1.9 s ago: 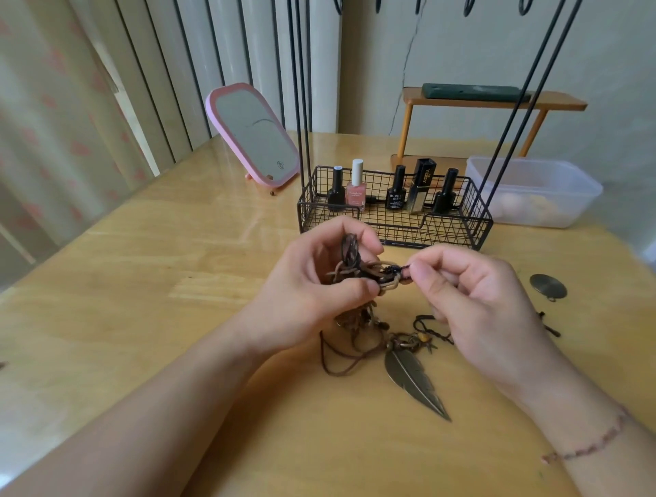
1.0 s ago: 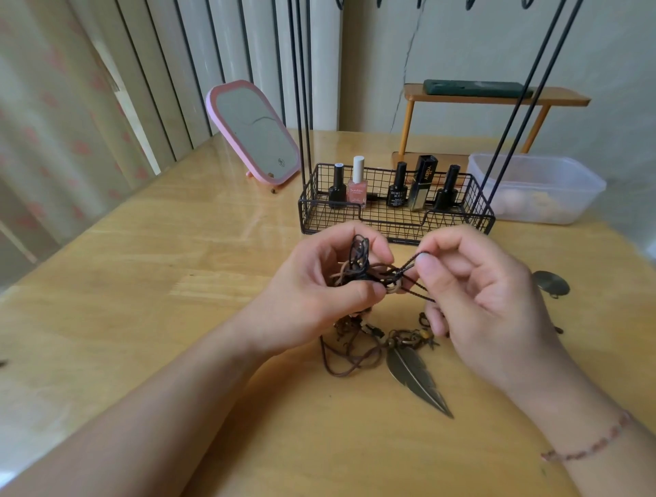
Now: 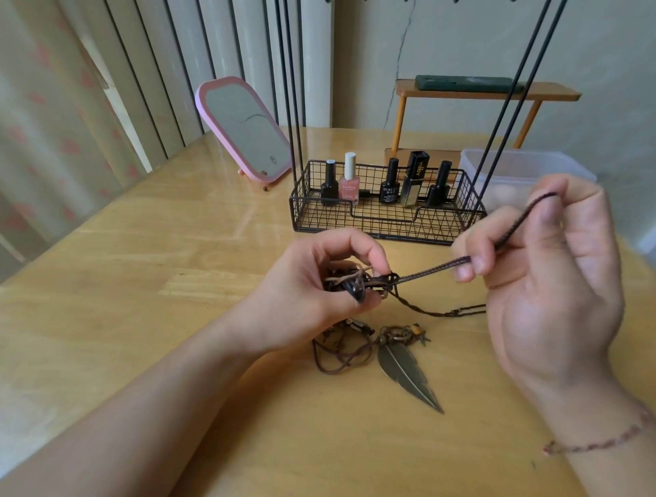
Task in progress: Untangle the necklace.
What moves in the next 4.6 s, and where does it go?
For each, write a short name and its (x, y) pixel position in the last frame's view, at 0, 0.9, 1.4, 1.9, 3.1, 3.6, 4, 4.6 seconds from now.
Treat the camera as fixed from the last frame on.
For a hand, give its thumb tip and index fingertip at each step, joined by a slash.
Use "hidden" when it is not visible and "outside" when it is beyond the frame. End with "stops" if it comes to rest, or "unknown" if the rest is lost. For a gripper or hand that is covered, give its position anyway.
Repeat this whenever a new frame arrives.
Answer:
tangled bunch of cord necklaces with feather pendant: (351, 318) (345, 317) (341, 306) (336, 311) (338, 324) (336, 323) (338, 323) (344, 317)
dark cord necklace with small guitar pendant: (451, 264) (473, 274) (434, 270) (459, 261) (429, 261) (476, 228) (466, 243) (460, 249)
left hand: (381, 301)/(384, 277) (363, 288)/(386, 262) (350, 289)/(373, 268) (344, 288)/(363, 267) (357, 292)/(371, 287) (369, 293)/(390, 235) (382, 284)/(377, 194) (362, 275)/(352, 184)
right hand: (542, 204)/(529, 209) outside/(594, 188) (484, 212)/(469, 212) (609, 185)/(595, 189) (480, 213)/(471, 234) (575, 173)/(521, 205) (541, 188)/(494, 229) (543, 193)/(521, 247)

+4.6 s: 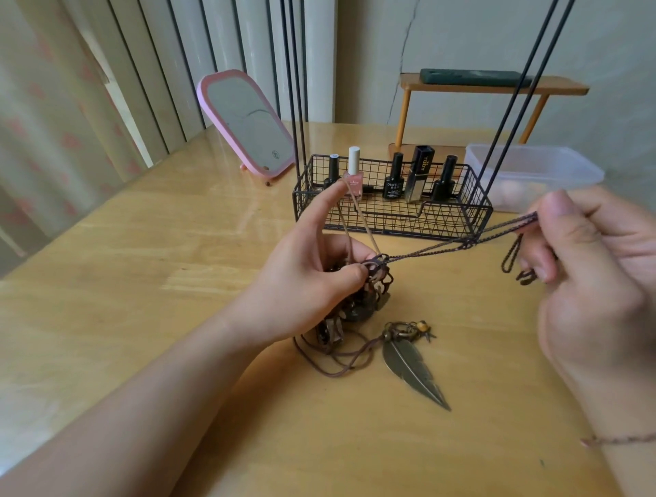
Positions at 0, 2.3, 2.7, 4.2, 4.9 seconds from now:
tangled bunch of cord necklaces with feather pendant: (348, 313) (354, 338) hidden (334, 331) (325, 323)
dark cord necklace with small guitar pendant: (469, 243) (473, 229) hidden (370, 263) (401, 243)
left hand: (367, 270)/(358, 177) (394, 321)/(379, 188) unknown
right hand: (559, 184)/(533, 241) (547, 173)/(547, 228) unknown

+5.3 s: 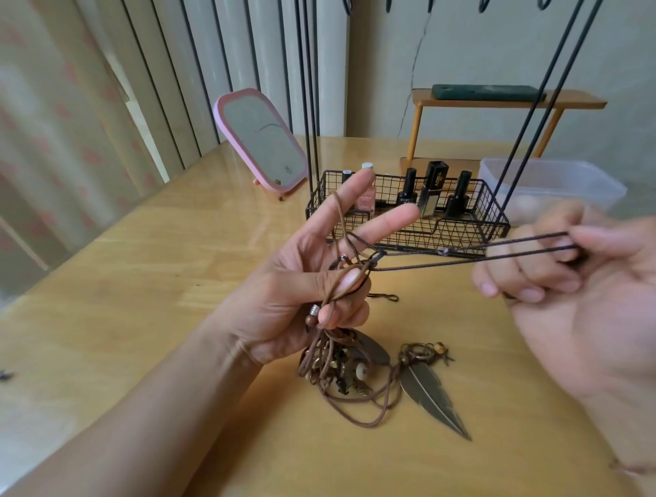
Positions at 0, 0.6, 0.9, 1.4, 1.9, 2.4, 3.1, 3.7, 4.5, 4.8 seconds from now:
tangled bunch of cord necklaces with feather pendant: (340, 348) hidden hidden hidden (310, 317) (350, 321) (343, 332) (376, 347) (323, 299) (308, 296)
dark cord necklace with small guitar pendant: (472, 254) hidden hidden hidden (400, 296) (424, 284) (437, 298) (412, 320) stops

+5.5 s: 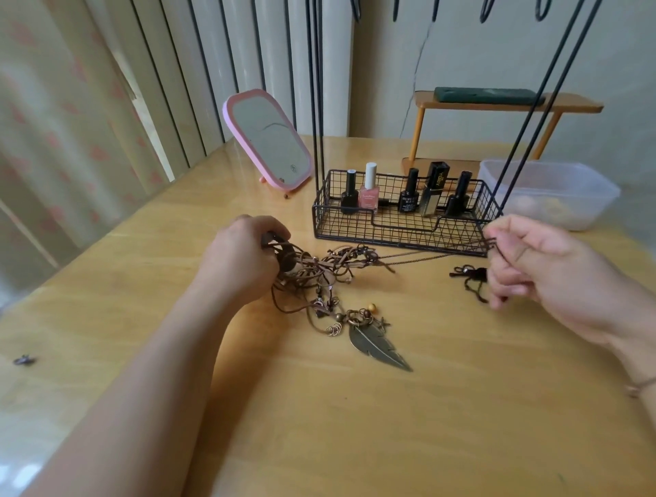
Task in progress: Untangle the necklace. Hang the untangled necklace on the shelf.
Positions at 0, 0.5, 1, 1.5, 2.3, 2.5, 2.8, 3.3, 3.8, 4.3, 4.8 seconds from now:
tangled bunch of cord necklaces with feather pendant: (318, 277) (359, 290) (322, 296) (278, 277) stops
dark cord necklace with small guitar pendant: (466, 268) (455, 302) (441, 298) (472, 242) (424, 290) (439, 306) (438, 306) (426, 316) (426, 315) (415, 282) (415, 282)
left hand: (257, 247)/(289, 232) (365, 287)/(384, 265) (309, 271)/(317, 270) (372, 272)/(393, 246) (347, 248)/(361, 246) (405, 279)/(417, 268) (426, 304)/(428, 299) (411, 308)/(409, 307) (409, 290)/(404, 291) (395, 269)/(399, 294) (399, 275)/(399, 291)
right hand: (508, 236)/(489, 256) (461, 316)/(478, 319) (489, 315)/(497, 322) (502, 248)/(463, 252) (441, 317)/(402, 252) (437, 314)/(401, 244) (425, 307)/(412, 212) (420, 304)/(405, 295) (404, 282)/(401, 300) (414, 282)/(409, 290) (413, 284)/(411, 299)

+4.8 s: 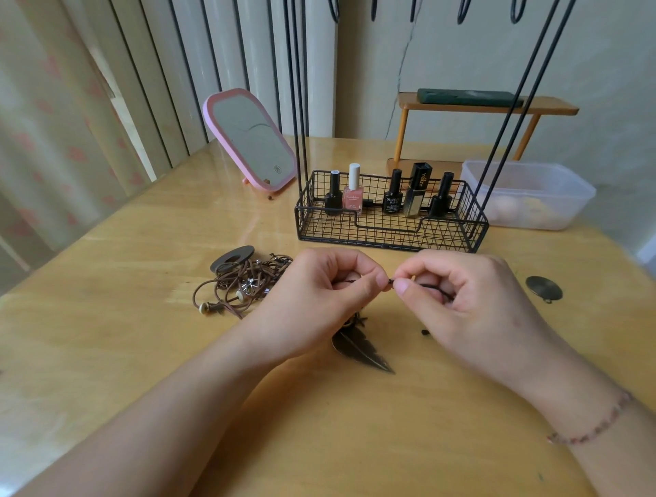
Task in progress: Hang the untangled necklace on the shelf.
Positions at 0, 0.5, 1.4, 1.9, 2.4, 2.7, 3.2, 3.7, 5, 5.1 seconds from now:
dark cord necklace with small guitar pendant: (395, 284) (391, 282) (385, 292) (426, 307) (367, 297) (366, 300) (416, 279) (490, 238) (397, 318) (395, 310)
left hand: (381, 277)/(381, 293) (383, 277)/(381, 293) (375, 287)/(375, 300) (363, 294)/(364, 276) (373, 324)/(365, 271) (371, 323)/(368, 275) (386, 302)/(380, 302) (307, 241)/(307, 242) (377, 284)/(386, 268) (367, 277)/(376, 260)
right hand: (395, 285)/(393, 300) (392, 283)/(378, 290) (389, 288)/(375, 299) (456, 242)/(442, 251) (372, 291)/(364, 285) (378, 291)/(361, 292) (413, 253)/(404, 259) (502, 232)/(510, 210) (384, 283)/(367, 298) (383, 296)/(385, 313)

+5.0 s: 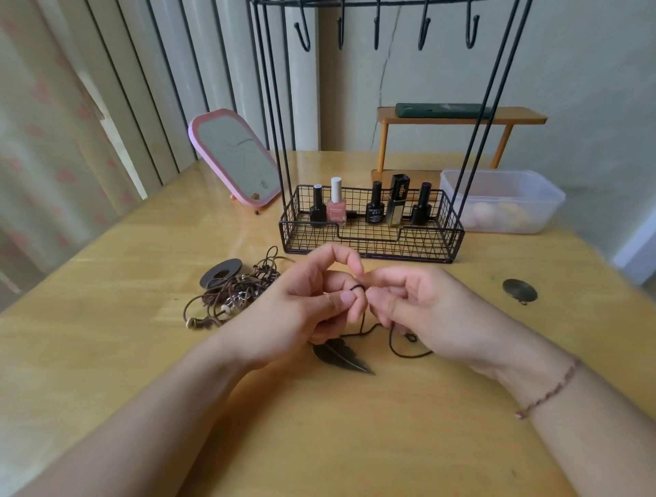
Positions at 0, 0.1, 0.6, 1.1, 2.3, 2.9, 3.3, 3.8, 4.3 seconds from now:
dark cord necklace with small guitar pendant: (374, 326) (372, 318) (367, 330) (387, 308) (371, 319) (372, 315) (374, 313) (356, 322) (352, 327)
left hand: (354, 294)/(362, 279) (345, 288)/(353, 272) (349, 284)/(356, 277) (313, 267)/(331, 271) (351, 267)/(353, 279) (371, 291)/(371, 296) (370, 288)/(369, 295) (357, 291)/(354, 302) (349, 297)/(347, 310)
right hand: (362, 293)/(346, 308) (361, 306)/(363, 322) (364, 311)/(357, 300) (376, 283)/(379, 310) (379, 298)/(362, 255) (377, 279)/(378, 260) (370, 284)/(377, 268) (345, 302)/(336, 296) (350, 299)/(344, 314)

